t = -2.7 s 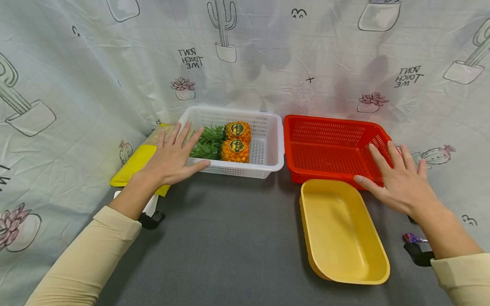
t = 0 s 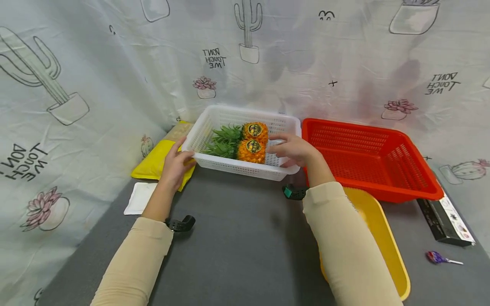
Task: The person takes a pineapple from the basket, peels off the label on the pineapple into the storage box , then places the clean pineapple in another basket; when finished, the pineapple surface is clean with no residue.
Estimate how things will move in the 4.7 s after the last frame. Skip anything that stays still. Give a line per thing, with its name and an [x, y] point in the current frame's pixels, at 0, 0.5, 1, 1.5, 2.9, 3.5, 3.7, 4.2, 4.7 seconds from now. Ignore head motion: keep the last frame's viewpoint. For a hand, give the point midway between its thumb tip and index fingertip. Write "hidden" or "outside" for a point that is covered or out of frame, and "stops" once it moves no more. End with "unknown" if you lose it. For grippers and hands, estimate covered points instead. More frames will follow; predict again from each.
small orange pineapple: [244, 151] [244, 151] [244, 151] [242, 149] [261, 150] [265, 176] [264, 183] [261, 193] [258, 208]
round black and gold label: [253, 146] [253, 146] [253, 147] [251, 142] [279, 140] [285, 167] [284, 174] [279, 185] [273, 198]
right hand: [266, 144] [257, 147] [254, 149] [253, 146] [281, 145] [286, 173] [285, 180] [279, 192] [274, 205]

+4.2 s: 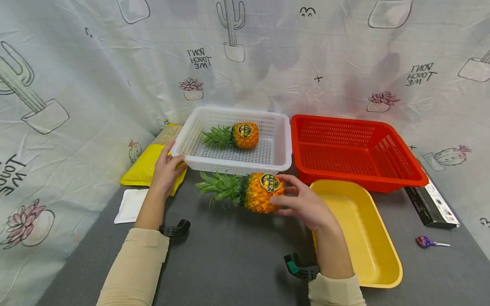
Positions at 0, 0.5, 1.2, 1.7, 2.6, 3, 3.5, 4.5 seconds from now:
small orange pineapple: [253, 192] [250, 207] [251, 196] stops
round black and gold label: [269, 183] [264, 196] [265, 190] stops
left hand: [174, 146] [174, 147] [174, 146] [173, 144] [249, 189] [251, 193] stops
right hand: [270, 189] [266, 203] [266, 196] [265, 195] [265, 194] [266, 194] [267, 183] [267, 184]

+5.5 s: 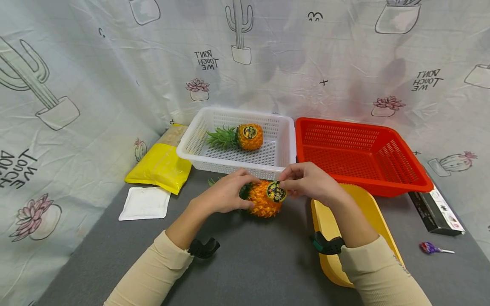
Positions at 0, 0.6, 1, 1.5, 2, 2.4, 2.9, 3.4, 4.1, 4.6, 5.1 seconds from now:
round black and gold label: [276, 191] [299, 195] [316, 196] [327, 204] [328, 209] [328, 213] stops
right hand: [278, 186] [302, 188] [318, 190] [327, 196] [327, 203] [325, 208] [327, 206] [327, 200] [294, 191] [273, 195] [265, 197]

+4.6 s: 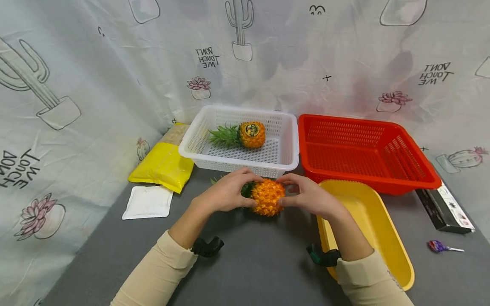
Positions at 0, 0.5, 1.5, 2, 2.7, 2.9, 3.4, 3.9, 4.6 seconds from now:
small orange pineapple: [258, 196] [258, 196] [259, 202] [269, 209] [293, 205] [306, 199] [332, 175] [350, 155] [369, 145]
left hand: [259, 194] [258, 194] [249, 166] stops
right hand: [275, 193] [267, 196] [269, 201] [281, 207] [310, 202] [325, 195] [354, 169] [373, 150] [390, 140]

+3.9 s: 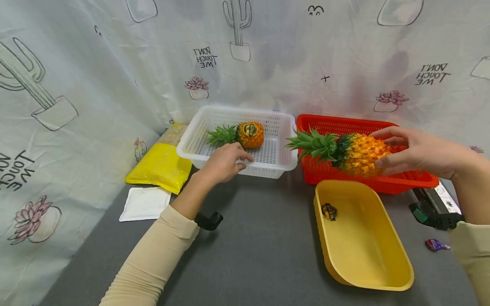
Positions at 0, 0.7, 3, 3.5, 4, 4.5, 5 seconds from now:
small orange pineapple: [351, 153] [369, 143] hidden [350, 144] stops
right hand: [371, 150] [388, 140] unknown

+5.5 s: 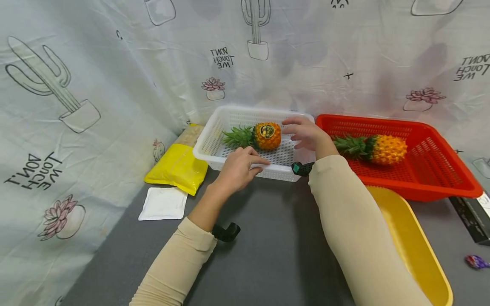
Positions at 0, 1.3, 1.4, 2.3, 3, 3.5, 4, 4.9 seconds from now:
small orange pineapple: [260, 136] [260, 136] [261, 136] [258, 139] [256, 141] [257, 138] [255, 123] [271, 125]
right hand: [280, 127] [273, 131] [274, 132] [272, 134] [267, 136] [269, 128] [272, 111] [293, 112]

